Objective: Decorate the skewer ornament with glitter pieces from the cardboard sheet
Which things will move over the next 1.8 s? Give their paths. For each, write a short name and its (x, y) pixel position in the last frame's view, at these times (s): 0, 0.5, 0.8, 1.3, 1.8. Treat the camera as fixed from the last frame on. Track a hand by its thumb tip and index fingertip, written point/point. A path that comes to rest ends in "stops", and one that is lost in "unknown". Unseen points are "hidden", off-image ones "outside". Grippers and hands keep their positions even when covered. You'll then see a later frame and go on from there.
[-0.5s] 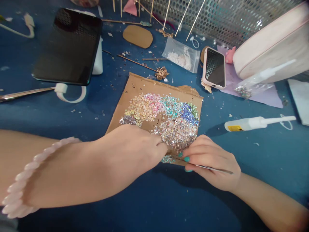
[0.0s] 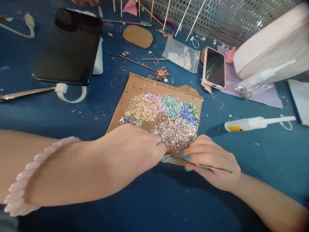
metal tweezers: (204, 166) (208, 163) (209, 163) (206, 163) (190, 165)
skewer ornament with teal glitter head: (166, 159) (165, 159) (165, 160) (164, 164) (158, 173)
right hand: (185, 166)/(188, 164) (189, 162)/(191, 164) (191, 162)/(193, 164) (192, 164)/(190, 164) (180, 172)/(177, 167)

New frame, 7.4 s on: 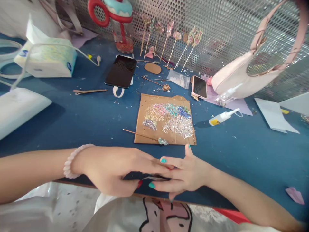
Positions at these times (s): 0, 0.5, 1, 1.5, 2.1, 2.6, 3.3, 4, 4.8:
metal tweezers: (157, 179) (160, 178) (159, 175) (159, 174) (160, 174) (160, 175) (160, 174) (166, 177) (186, 162)
left hand: (137, 178)/(180, 176) (148, 165)/(154, 169) (154, 156)/(156, 161) (152, 154)/(156, 161) (151, 153)/(156, 158) (151, 154)/(156, 158) (150, 153)/(155, 157) (151, 153)/(156, 156) (148, 159)/(153, 160)
right hand: (167, 202)/(151, 188) (170, 203)/(154, 187) (166, 199)/(153, 184) (166, 199)/(155, 183) (166, 199)/(155, 183) (167, 200)/(154, 183) (167, 197)/(156, 182) (169, 201)/(162, 183) (179, 159)/(176, 158)

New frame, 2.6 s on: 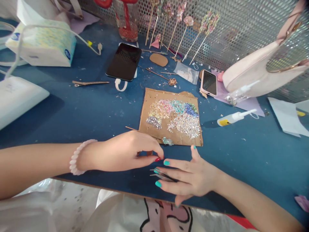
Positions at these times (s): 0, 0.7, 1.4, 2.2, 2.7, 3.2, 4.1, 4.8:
metal tweezers: (164, 177) (164, 176) (170, 180) (193, 166) (205, 145) (206, 138) (205, 135) (204, 134)
left hand: (155, 156)/(161, 161) (154, 154)/(160, 159) (156, 154)/(161, 158) (152, 161)/(157, 161) (144, 150)/(157, 158) (141, 149)/(154, 155) (137, 146)/(154, 154) (140, 156)/(154, 152)
right hand: (171, 205)/(157, 185) (170, 201)/(159, 184) (173, 207)/(166, 186) (185, 162)/(182, 161) (195, 141)/(193, 141) (195, 134)/(193, 134) (194, 133)/(193, 132) (194, 132)/(192, 132)

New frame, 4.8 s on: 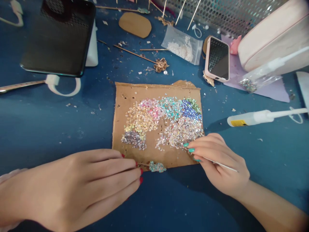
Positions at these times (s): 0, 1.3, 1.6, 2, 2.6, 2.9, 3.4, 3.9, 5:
metal tweezers: (212, 161) (214, 164) (218, 158) (222, 161) (230, 165) (231, 164) (230, 166) (233, 163) (232, 163)
left hand: (115, 200)/(138, 187) (114, 196)/(137, 186) (114, 198)/(138, 187) (115, 199)/(137, 188) (125, 197)/(140, 183) (126, 199)/(141, 184) (125, 184)/(143, 182) (153, 180)/(165, 167) (181, 143)/(178, 139)
right hand: (196, 152)/(193, 156) (196, 153)/(194, 157) (200, 150)/(196, 153) (203, 152)/(198, 154) (216, 162)/(208, 159) (217, 161)/(214, 159) (219, 163)/(217, 161) (240, 164)/(209, 151) (250, 167)/(209, 146)

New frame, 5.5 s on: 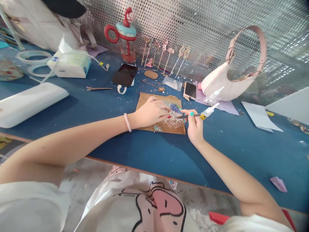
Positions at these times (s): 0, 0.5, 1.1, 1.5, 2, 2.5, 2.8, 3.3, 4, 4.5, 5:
metal tweezers: (187, 116) (188, 114) (191, 112) (193, 118) (196, 124) (192, 128) (194, 137) (193, 141) (191, 142) (193, 134) (190, 126)
skewer ornament with teal glitter head: (157, 128) (157, 128) (157, 128) (157, 128) (157, 128) (157, 128) (160, 153) (160, 153) (161, 151) (161, 150) (164, 155)
cardboard sheet with glitter pieces: (161, 113) (160, 113) (161, 115) (162, 122) (163, 133) stops
left hand: (169, 116)/(167, 119) (165, 111)/(168, 112) (143, 97)/(146, 94) (144, 101)/(146, 98) (144, 106)/(148, 103) (143, 136)/(154, 142) (144, 143)/(149, 151) (147, 144)/(146, 150) (152, 144)/(146, 148) (150, 144)/(148, 151) (155, 135)/(153, 138)
right hand: (191, 112)/(180, 111) (192, 110)/(183, 110) (197, 105)/(187, 109) (194, 113)/(188, 118) (195, 122)/(189, 128) (188, 132)/(186, 129) (187, 141)/(183, 141) (185, 146)/(183, 146) (184, 146)/(182, 147) (184, 137)/(184, 136) (183, 127)/(184, 126)

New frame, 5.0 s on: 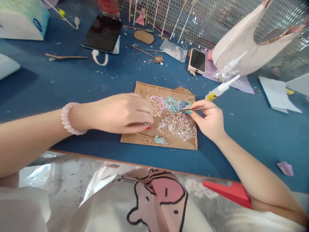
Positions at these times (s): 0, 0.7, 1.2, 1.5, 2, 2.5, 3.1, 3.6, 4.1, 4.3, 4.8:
metal tweezers: (196, 109) (195, 110) (196, 111) (196, 110) (196, 112) (195, 110) (203, 134) (199, 139) (199, 139) (200, 139) (196, 146)
left hand: (150, 122)/(148, 126) (144, 93)/(150, 86) (145, 96)/(151, 88) (146, 97)/(153, 85) (146, 100)/(154, 92) (144, 99)/(153, 93) (144, 101)/(153, 94) (145, 101)/(153, 94) (143, 92)/(155, 87) (138, 95)/(154, 95) (147, 133)/(148, 137)
right hand: (187, 111)/(188, 109) (186, 112)/(187, 111) (186, 113)/(186, 112) (187, 111)/(187, 111) (187, 113)/(186, 112) (188, 112)/(188, 111) (193, 137)/(191, 139) (189, 141)/(187, 145) (190, 141)/(188, 145) (191, 140)/(189, 145) (185, 148)/(184, 153)

